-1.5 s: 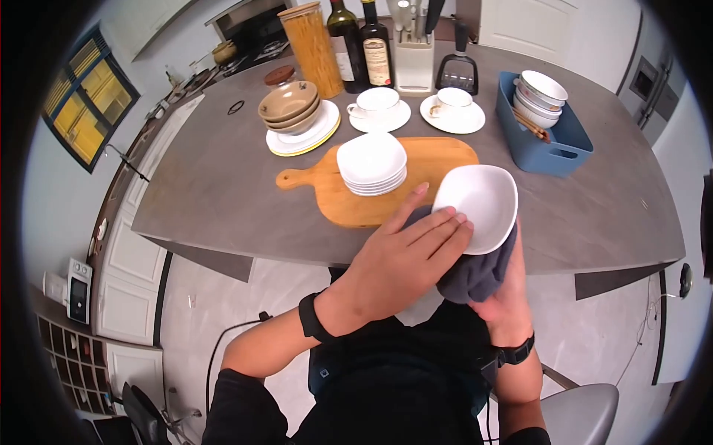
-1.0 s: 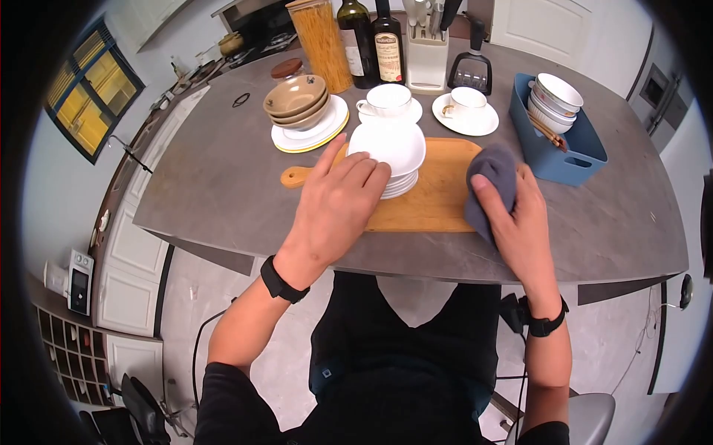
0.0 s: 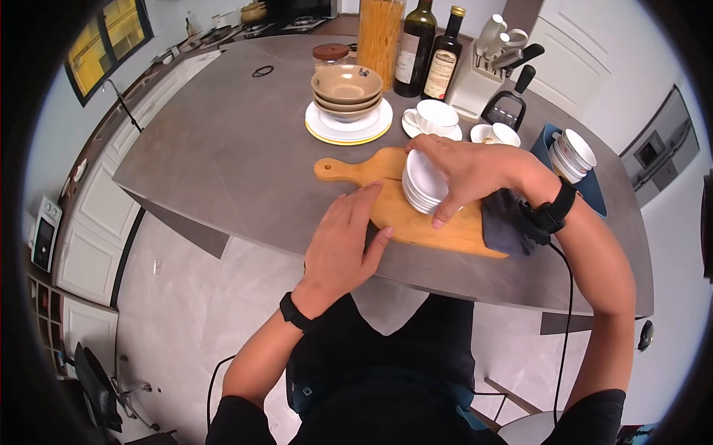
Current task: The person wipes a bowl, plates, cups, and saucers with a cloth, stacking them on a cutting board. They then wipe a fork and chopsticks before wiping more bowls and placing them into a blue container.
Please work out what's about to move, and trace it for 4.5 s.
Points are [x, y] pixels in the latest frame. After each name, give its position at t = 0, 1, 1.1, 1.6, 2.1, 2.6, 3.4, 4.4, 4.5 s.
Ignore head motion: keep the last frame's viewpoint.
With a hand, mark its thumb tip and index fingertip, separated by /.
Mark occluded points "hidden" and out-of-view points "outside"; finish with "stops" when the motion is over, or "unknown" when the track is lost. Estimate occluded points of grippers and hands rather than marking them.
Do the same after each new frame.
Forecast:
small white square dish: [424, 175] [550, 148] [580, 153] [594, 179] [607, 174] [556, 212] [608, 170] [579, 191] [579, 190]
stack of white square dishes: [421, 187] [543, 153] [573, 157] [590, 183] [602, 177] [558, 219] [605, 180] [577, 195] [577, 194]
left hand: [386, 228]/[378, 183] [386, 234]/[385, 198] [386, 234]/[387, 199] [385, 233]/[393, 200] [388, 229]/[395, 196] [551, 216]/[550, 208] [581, 187]/[548, 151] [392, 157]/[399, 155] [391, 157]/[399, 155]
right hand: [442, 225]/[416, 151] [552, 195]/[534, 124] [580, 191]/[570, 130] [594, 207]/[588, 161] [606, 207]/[600, 148] [562, 253]/[559, 161] [614, 170]/[608, 175] [582, 196]/[584, 202] [585, 196]/[586, 202]

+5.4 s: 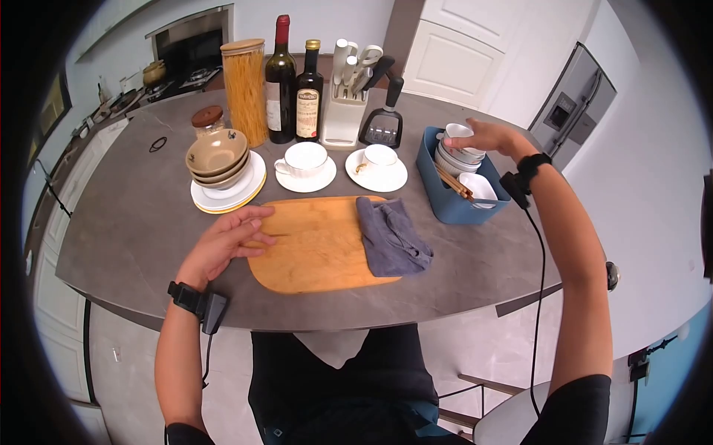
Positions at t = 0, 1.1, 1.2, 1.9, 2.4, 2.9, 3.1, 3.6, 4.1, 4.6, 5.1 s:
dark gray cloth: [392, 238] [392, 238] [392, 238] [392, 238] [383, 216] [370, 200] [369, 205] [398, 201] [391, 180] [369, 198] [393, 198]
left hand: [260, 219]/[271, 214] [303, 293]/[302, 250] [301, 290]/[302, 249] [302, 289]/[303, 248] [302, 289]/[304, 242] [353, 222]/[344, 201] [350, 219]/[353, 212] [356, 187]/[346, 166] [386, 233]/[377, 204] [364, 236]/[366, 219] [383, 238]/[382, 220]
right hand: [446, 144]/[468, 125] [361, 274]/[371, 234] [364, 271]/[371, 235] [366, 269]/[372, 235] [383, 277]/[389, 229] [415, 222]/[391, 202] [418, 221]/[383, 217] [416, 216]/[409, 197] [404, 207]/[399, 188] [397, 251]/[380, 209] [414, 259]/[393, 216]

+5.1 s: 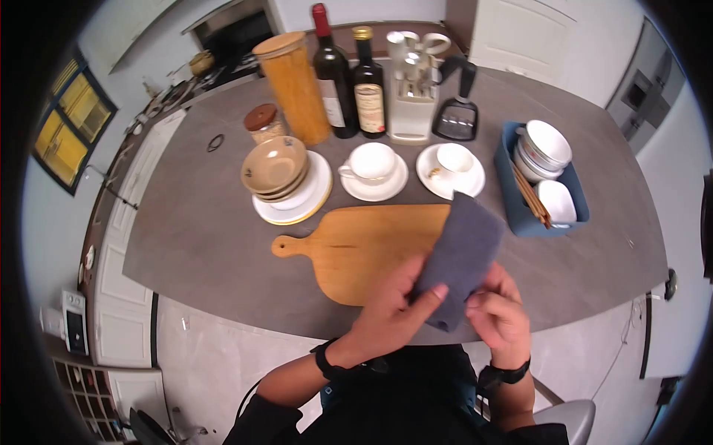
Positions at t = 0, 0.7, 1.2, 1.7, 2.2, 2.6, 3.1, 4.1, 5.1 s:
dark gray cloth: [459, 258] [472, 291] [486, 283] [388, 252] [405, 244] [407, 255] [411, 226] [450, 228] [421, 342]
brown ceramic bowl: [274, 165] [275, 164] [277, 164] [374, 295] [395, 291] [382, 299] [405, 286] [425, 276] [440, 268]
left hand: [445, 288]/[449, 262] [278, 198]/[277, 182] [267, 179]/[265, 177] [379, 285]/[389, 265] [399, 293]/[402, 270] [394, 295]/[399, 273] [399, 303]/[404, 292] [400, 304]/[413, 268] [416, 308]/[436, 293]
right hand: [475, 303]/[462, 251] [496, 283]/[470, 272] [503, 281]/[483, 263] [386, 288]/[370, 235] [407, 290]/[389, 248] [397, 292]/[387, 254] [412, 261]/[411, 215] [460, 215]/[429, 221] [437, 297]/[422, 275]

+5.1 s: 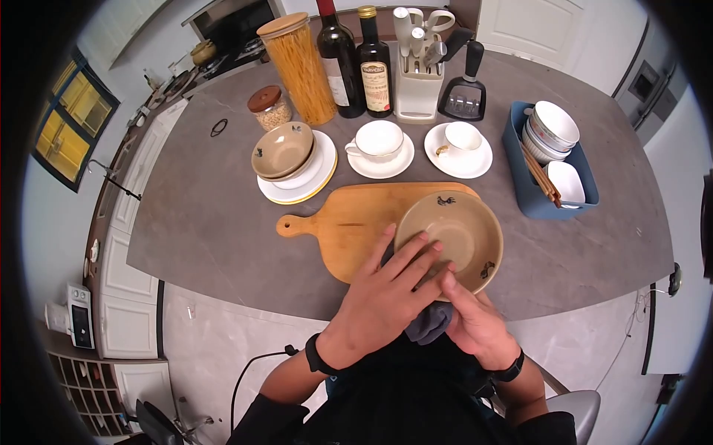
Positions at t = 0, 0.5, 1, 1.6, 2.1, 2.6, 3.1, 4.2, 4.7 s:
dark gray cloth: [430, 323] [428, 310] [457, 293] [397, 268] [420, 239] [407, 249] [414, 249] [414, 264] [403, 292]
brown ceramic bowl: [449, 245] [443, 242] [389, 245] [393, 243] [421, 295] [431, 258] [419, 274] [394, 271] [406, 263]
left hand: [425, 286]/[446, 270] [413, 301]/[378, 213] [360, 248]/[375, 227] [388, 305]/[378, 205] [405, 297]/[409, 240] [367, 256]/[406, 233] [382, 250]/[411, 233] [381, 287]/[383, 221] [398, 322]/[384, 224]
right hand: [447, 274]/[430, 252] [437, 270]/[422, 262] [478, 283]/[452, 281] [408, 311]/[395, 281] [427, 277]/[415, 257] [410, 287]/[407, 257] [438, 277]/[427, 254] [439, 296]/[429, 285] [413, 319]/[406, 291]

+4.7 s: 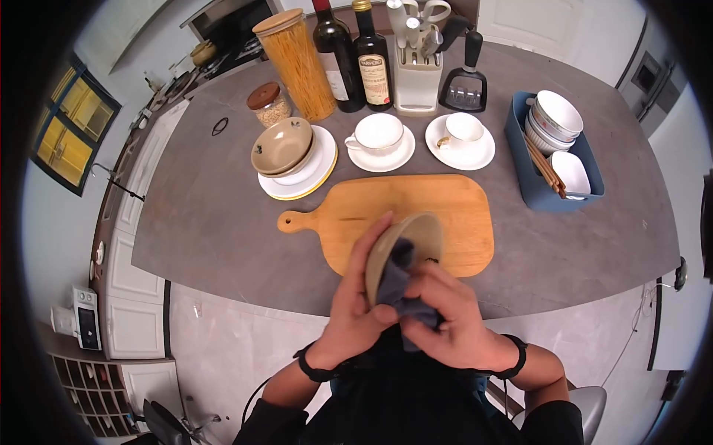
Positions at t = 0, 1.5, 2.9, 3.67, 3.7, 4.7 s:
dark gray cloth: [403, 287] [480, 289] [372, 251] [412, 275] [407, 279] [456, 245]
brown ceramic bowl: [403, 256] [441, 193] stops
brown ceramic bowl: [281, 146] [298, 135] [356, 303] [362, 242] [361, 243] [401, 287]
left hand: [394, 318]/[383, 217] [314, 136]/[302, 120] [377, 305]/[378, 286] [336, 288]/[339, 230] [338, 288]/[341, 230] [388, 330]/[389, 321]
right hand: [414, 314]/[406, 286] [486, 297]/[489, 284] [369, 294]/[354, 255] [408, 277]/[430, 209] [398, 286]/[427, 216] [468, 235]/[450, 213]

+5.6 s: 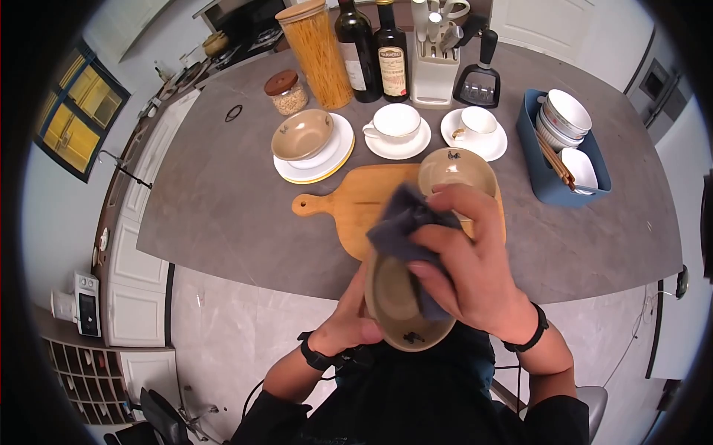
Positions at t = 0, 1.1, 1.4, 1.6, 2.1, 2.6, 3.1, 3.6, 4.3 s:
dark gray cloth: [413, 235] [452, 263] [442, 250] [418, 285] [442, 285] [511, 220] [536, 186] [542, 208] [513, 248]
brown ceramic bowl: [409, 295] [394, 276] [411, 274] [395, 276] [411, 264] [450, 166] [461, 161] [463, 175] [464, 182]
left hand: [376, 327]/[405, 235] [422, 350]/[386, 222] [434, 340]/[406, 218] [414, 352]/[390, 219] [375, 297]/[398, 229] [401, 125]/[451, 149] [423, 151]/[441, 143] [437, 167]/[442, 147] [432, 178]/[438, 154]
right hand: [420, 267]/[432, 227] [459, 236]/[440, 225] [441, 259]/[439, 219] [419, 312]/[417, 253] [465, 321]/[449, 304] [497, 182]/[483, 173] [528, 143]/[509, 151] [537, 181]/[525, 169] [510, 222]/[501, 190]

